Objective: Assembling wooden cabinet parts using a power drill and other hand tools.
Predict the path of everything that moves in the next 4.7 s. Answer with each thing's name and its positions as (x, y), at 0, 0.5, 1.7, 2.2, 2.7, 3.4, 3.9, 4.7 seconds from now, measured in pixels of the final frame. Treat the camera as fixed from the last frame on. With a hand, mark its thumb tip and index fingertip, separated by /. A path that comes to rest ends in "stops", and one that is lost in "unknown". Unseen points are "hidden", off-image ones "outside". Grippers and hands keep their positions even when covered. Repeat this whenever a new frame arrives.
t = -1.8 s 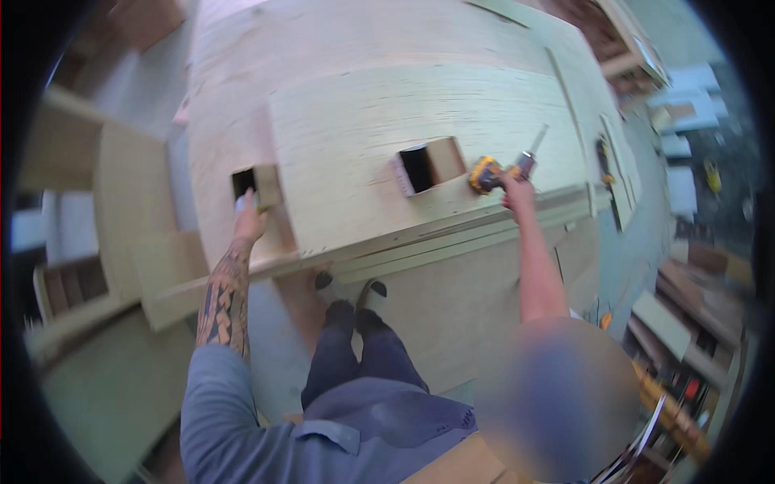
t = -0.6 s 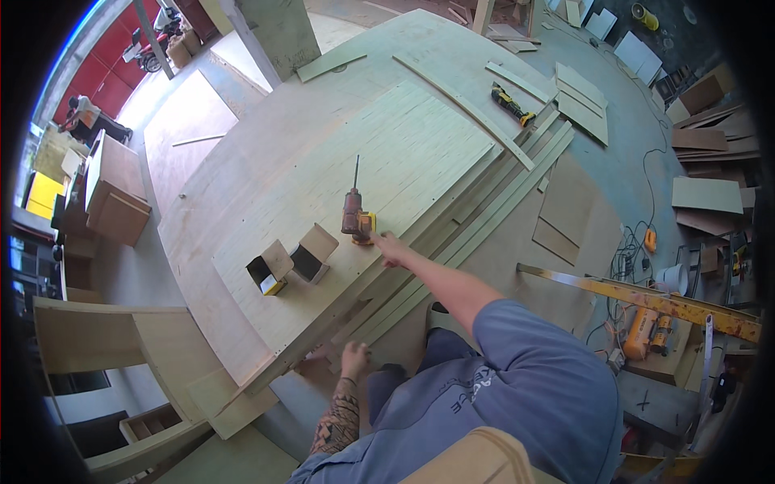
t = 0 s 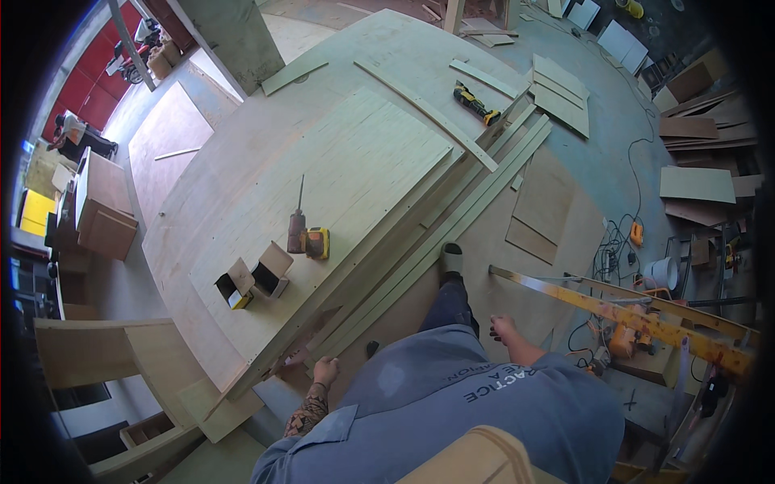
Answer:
yellow and black oscillating multi-tool: (476, 104) (476, 104) (501, 134) (347, 400) (301, 449) (244, 462) (206, 441) (237, 443)
large plywood cabinet panel: (321, 218) (321, 218) (321, 218) (321, 218) (321, 218) (278, 262) (256, 281) (248, 300)
left hand: (337, 358)/(337, 360) (390, 364)/(388, 368) (420, 363)/(419, 364) (383, 367)/(385, 360) (318, 424)/(324, 420) (294, 445)/(293, 442) (280, 425)/(283, 424) (314, 433)/(311, 431)
right hand: (490, 315)/(492, 321) (493, 152)/(503, 159) (513, 164)/(516, 167) (416, 334)/(409, 308) (340, 430)/(319, 425) (296, 350)/(295, 340) (272, 352)/(259, 351) (281, 366)/(283, 363)

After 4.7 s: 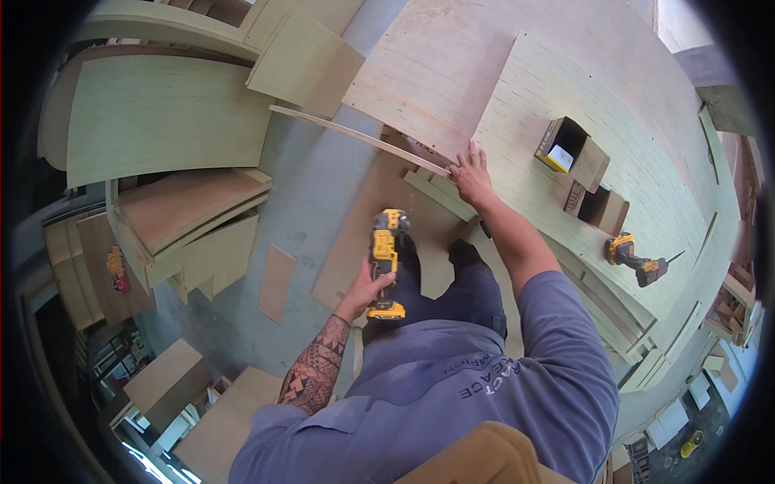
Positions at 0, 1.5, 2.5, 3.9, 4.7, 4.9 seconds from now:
yellow and black oscillating multi-tool: (385, 260) (403, 216) (405, 214) (415, 216) stops
left hand: (392, 274)/(383, 256) (412, 238)/(400, 204) (414, 235)/(401, 206) (420, 234)/(402, 209) stops
right hand: (454, 175)/(454, 172) (477, 190)/(495, 147) unknown

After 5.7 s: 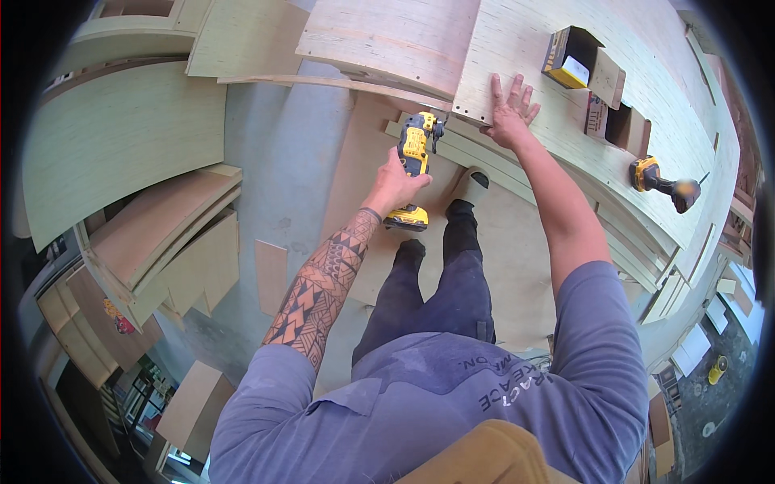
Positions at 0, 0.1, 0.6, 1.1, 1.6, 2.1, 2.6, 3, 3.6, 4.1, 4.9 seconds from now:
brown cardboard screw box: (616, 125) (616, 125) (616, 125) (616, 125) (616, 125) (616, 125) (616, 125) (616, 125) (616, 125) (616, 125) (587, 115)
yellow and black oscillating multi-tool: (413, 165) (412, 164) (413, 166) (416, 164) (415, 167) (389, 127) outside stops
narrow plywood strip: (337, 82) (337, 82) (337, 82) (337, 82) (337, 82) (337, 82) (337, 82) (337, 82) (350, 114) (234, 151) (225, 86)
left hand: (428, 180)/(399, 155) (425, 179)/(398, 152) (427, 184)/(396, 157) (430, 180)/(399, 155) (429, 176)/(402, 163) (391, 140)/(364, 115) (373, 17)/(354, 7) (386, 153)/(374, 163) (384, 158)/(384, 156) (288, 203)/(284, 208) (290, 190)/(285, 194)

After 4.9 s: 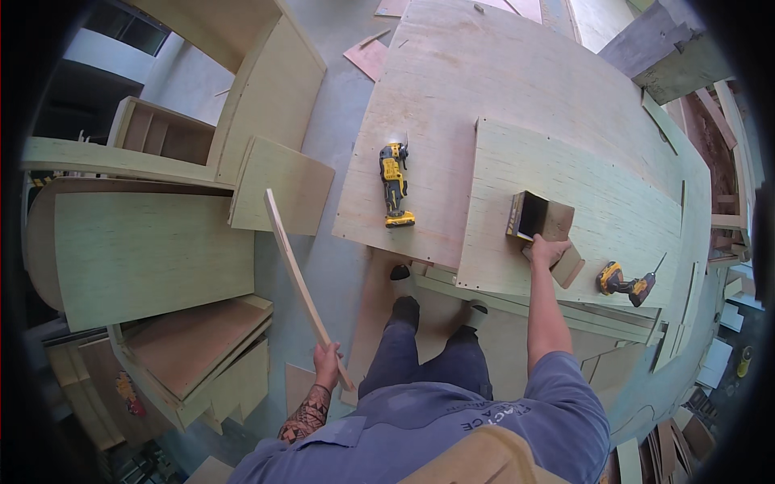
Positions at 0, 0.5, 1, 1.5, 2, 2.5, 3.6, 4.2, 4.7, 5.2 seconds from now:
red and yellow cordless drill: (626, 284) (626, 284) (626, 284) (636, 291) (602, 289) (411, 300) (426, 236) (417, 230) stops
yellow and blue screw box: (533, 217) (417, 183) (433, 184) stops
brown cardboard screw box: (555, 258) (427, 137) (437, 150) (444, 152) stops
narrow plywood strip: (303, 294) (298, 303) (292, 310) (351, 213) (365, 193) stops
large plywood cabinet panel: (581, 218) (581, 218) (581, 218) (581, 218) (581, 218) (581, 218) (573, 262) (593, 266) (572, 210) (525, 147)
left hand: (337, 344)/(332, 346) (327, 357)/(322, 357) (322, 360)/(318, 360) (357, 281)/(346, 277) (404, 272)/(393, 260) (428, 307)/(405, 292) (450, 262)/(436, 238) (498, 232)/(491, 225) (427, 250)/(421, 231) (486, 310)/(479, 284)
right hand: (536, 234)/(565, 236) (440, 170)/(425, 148) (447, 181)/(459, 141) (631, 287)/(657, 297) (605, 293)/(617, 288) (424, 336)/(437, 299) (565, 310)/(549, 318) (574, 336)/(555, 339) (571, 300)/(550, 302) (557, 219)/(561, 231)

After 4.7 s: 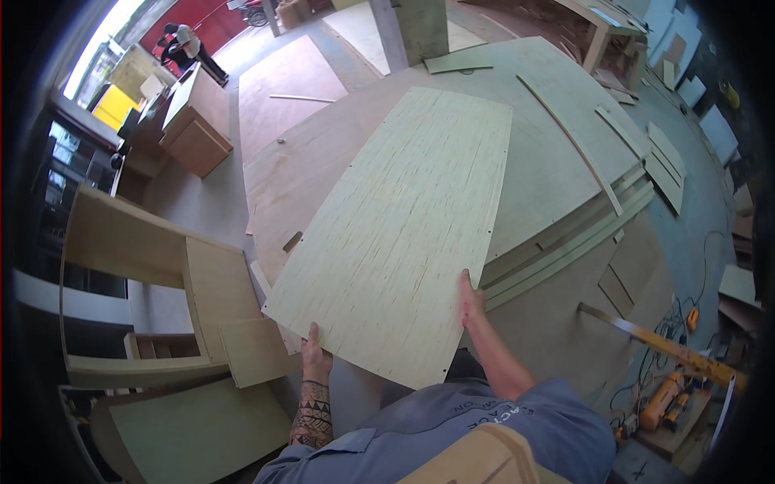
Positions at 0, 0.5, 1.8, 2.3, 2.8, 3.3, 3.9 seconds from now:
narrow plywood strip: (263, 286) (263, 286) (289, 323) (287, 329) (377, 282) (426, 245) (426, 249)
large plywood cabinet panel: (406, 218) (335, 218) (454, 187) (463, 229) (456, 237) (460, 227) (467, 227)
left hand: (315, 326)/(313, 319) (340, 335)/(326, 323) (335, 365)/(313, 371) (335, 366)/(322, 367) (427, 357)/(407, 348) (450, 313)/(438, 298) (443, 310)/(441, 300)
right hand: (463, 271)/(462, 286) (406, 232)/(433, 233) (444, 188)/(438, 141) (429, 193)/(425, 144) (413, 191)/(417, 145) (409, 190)/(413, 144) (409, 180)/(413, 138)

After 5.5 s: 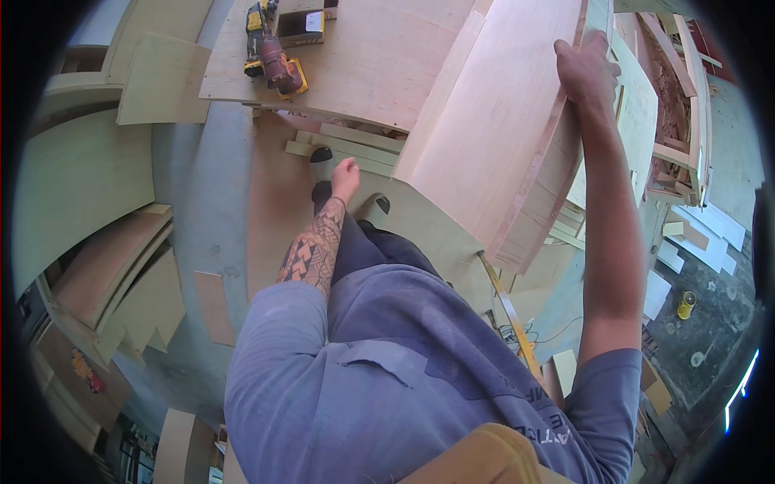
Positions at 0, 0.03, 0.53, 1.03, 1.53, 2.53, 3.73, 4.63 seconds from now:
large plywood cabinet panel: (503, 115) (504, 111) (518, 74) (512, 63) (525, 60) (524, 62) (520, 64) (528, 54)
left hand: (356, 164)/(356, 156) (350, 164)/(349, 156) (239, 49)/(235, 44) (334, 10)/(334, 10) (336, 14)/(333, 19) outside (268, 8)/(267, 7) (305, 86)/(296, 79)
right hand: (562, 46)/(602, 41) (562, 46)/(601, 41) (574, 72)/(605, 53) (569, 76)/(603, 53) (568, 74)/(607, 52) (570, 76)/(606, 55) (574, 82)/(608, 59) (566, 75)/(605, 53)

